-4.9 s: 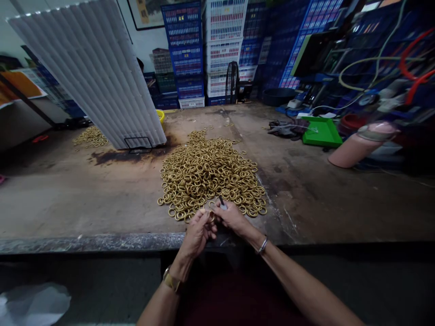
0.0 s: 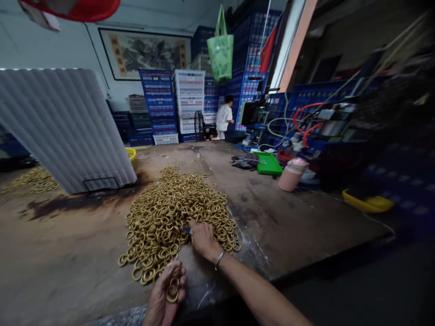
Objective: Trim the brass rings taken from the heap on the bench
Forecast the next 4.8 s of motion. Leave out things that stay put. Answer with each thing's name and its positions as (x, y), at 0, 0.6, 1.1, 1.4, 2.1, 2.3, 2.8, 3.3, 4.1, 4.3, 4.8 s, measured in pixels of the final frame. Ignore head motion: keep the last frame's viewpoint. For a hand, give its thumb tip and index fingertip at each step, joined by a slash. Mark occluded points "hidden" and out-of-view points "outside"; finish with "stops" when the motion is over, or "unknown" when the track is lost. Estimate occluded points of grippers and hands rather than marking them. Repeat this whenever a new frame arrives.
small metal cutters: (188, 231) (195, 247) (196, 249) (196, 248) (190, 262) (190, 258) (185, 232) (197, 241) (196, 250) stops
small bunch of brass rings: (173, 289) (184, 261) (183, 264) (182, 262) (181, 267) (181, 268) (173, 290) (175, 279) (182, 266) stops
left hand: (175, 266)/(178, 266) (180, 256)/(181, 256) (183, 257)/(184, 267) (183, 258)/(183, 266) (181, 260)/(183, 269) (181, 262)/(182, 272) (175, 266)/(178, 266) (176, 260)/(177, 259) (179, 262)/(179, 267) (178, 261)/(177, 266) (179, 261)/(181, 266)
right hand: (196, 232)/(192, 229) (187, 250)/(186, 253) (186, 253)/(187, 258) (186, 254)/(186, 258) (191, 265)/(188, 270) (195, 261)/(189, 260) (191, 234)/(187, 230) (185, 247)/(189, 251) (185, 257)/(187, 260) (186, 262)/(185, 259) (186, 259)/(189, 263)

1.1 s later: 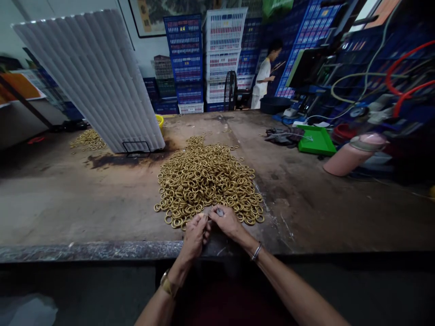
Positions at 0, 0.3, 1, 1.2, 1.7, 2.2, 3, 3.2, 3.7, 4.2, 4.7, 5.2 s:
small metal cutters: (220, 212) (219, 211) (213, 221) (212, 218) (209, 197) (221, 205) (220, 212) (221, 213) (221, 212) (218, 216) (214, 225) (222, 201)
small bunch of brass rings: (207, 221) (206, 219) (205, 223) (205, 223) (198, 238) (200, 230) (206, 222) (205, 222) (207, 222) (207, 225) (206, 227) (203, 234)
left hand: (208, 215)/(208, 223) (208, 216)/(207, 222) (206, 217)/(207, 224) (206, 218)/(206, 227) (201, 221)/(202, 222) (201, 216)/(202, 216) (204, 218)/(204, 222) (203, 217)/(202, 221) (204, 218)/(205, 222) (209, 221)/(209, 231) (208, 220)/(209, 229) (204, 220)/(207, 227)
right hand: (210, 213)/(210, 217) (210, 213)/(209, 217) (213, 223)/(210, 226) (217, 221)/(212, 219) (215, 198)/(211, 195) (210, 208)/(213, 212) (209, 216)/(210, 218) (210, 219)/(209, 218) (210, 217)/(213, 221) (209, 217)/(212, 223) (217, 227)/(213, 229) (223, 206)/(221, 204)

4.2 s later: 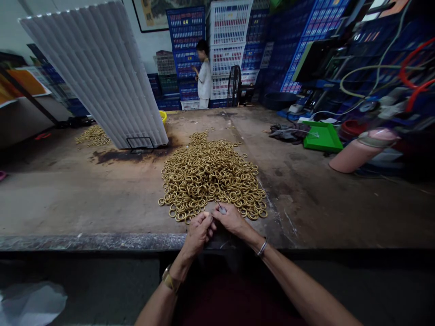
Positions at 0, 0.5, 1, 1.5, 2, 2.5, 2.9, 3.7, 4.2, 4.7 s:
small metal cutters: (222, 210) (217, 219) (225, 197) (220, 196) (227, 201) (222, 205) (221, 204) (223, 207) (217, 216) (220, 206)
small bunch of brass rings: (210, 218) (210, 220) (206, 227) (202, 229) (204, 214) (210, 213) (209, 213) (210, 213) (208, 216) (204, 222)
left hand: (213, 215)/(213, 225) (212, 214)/(212, 223) (208, 214)/(210, 221) (204, 214)/(207, 219) (207, 210)/(207, 208) (210, 212)/(211, 214) (211, 212)/(212, 218) (209, 212)/(211, 217) (210, 213)/(210, 222) (204, 209)/(207, 216)
right hand: (213, 211)/(215, 217) (220, 221)/(217, 223) (226, 201)/(224, 199) (222, 198)/(221, 197) (218, 203)/(220, 208) (212, 207)/(215, 211) (212, 207)/(214, 210) (217, 208)/(215, 212) (219, 219)/(214, 221) (211, 210)/(212, 217)

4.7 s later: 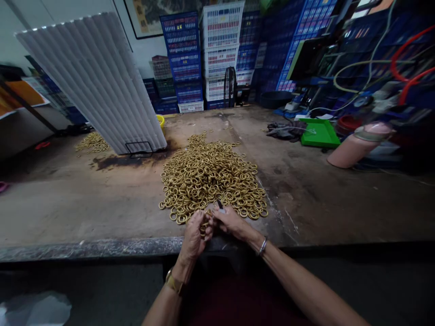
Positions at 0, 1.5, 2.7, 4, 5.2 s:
small metal cutters: (221, 207) (224, 206) (217, 218) (216, 202) (223, 211)
small bunch of brass rings: (205, 224) (211, 215) (206, 226) (201, 229) (212, 227)
left hand: (204, 211)/(208, 218) (211, 215)/(212, 218) (206, 214)/(205, 218) (203, 216)/(202, 218) (213, 214)/(213, 221)
right hand: (212, 212)/(213, 219) (213, 211)/(217, 214) (217, 222)/(214, 225) (219, 205)/(217, 202) (214, 211)/(216, 216)

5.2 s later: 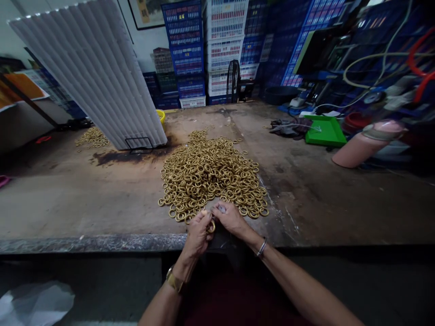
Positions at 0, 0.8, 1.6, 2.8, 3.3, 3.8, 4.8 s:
small metal cutters: (222, 209) (222, 215) (216, 217) (216, 192) (220, 200) (229, 207) (225, 210)
right hand: (213, 209)/(215, 214) (216, 215)/(215, 220) (219, 220)/(216, 224) (223, 196)/(219, 192) (220, 205)/(215, 201) (222, 209)/(216, 209) (217, 211)/(216, 217)

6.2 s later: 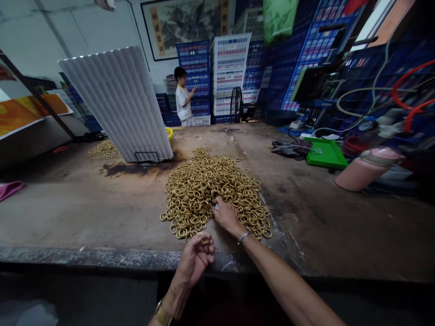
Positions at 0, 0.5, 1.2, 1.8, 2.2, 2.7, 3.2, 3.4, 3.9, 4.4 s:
small metal cutters: (215, 204) (223, 210) (227, 221) (221, 233) (220, 222) (212, 210) (232, 226) (237, 233) (238, 239) (236, 236)
small bunch of brass rings: (205, 240) (207, 225) (216, 231) (214, 233) (212, 236) (203, 246) (221, 227) (225, 231) (226, 239) (224, 239)
left hand: (203, 234)/(207, 236) (209, 227)/(209, 222) (217, 230)/(217, 236) (214, 229)/(215, 237) (210, 234)/(210, 242) (207, 230)/(210, 234) (216, 244)/(224, 246) (218, 242)/(225, 245) (218, 242)/(223, 244) (224, 242)/(229, 243)
right hand: (214, 206)/(216, 203) (218, 212)/(218, 216) (218, 225)/(220, 228) (221, 236)/(219, 239) (224, 227)/(219, 224) (215, 213)/(212, 211) (224, 226)/(224, 226) (226, 232)/(227, 233) (224, 240)/(229, 244) (225, 240)/(232, 246)

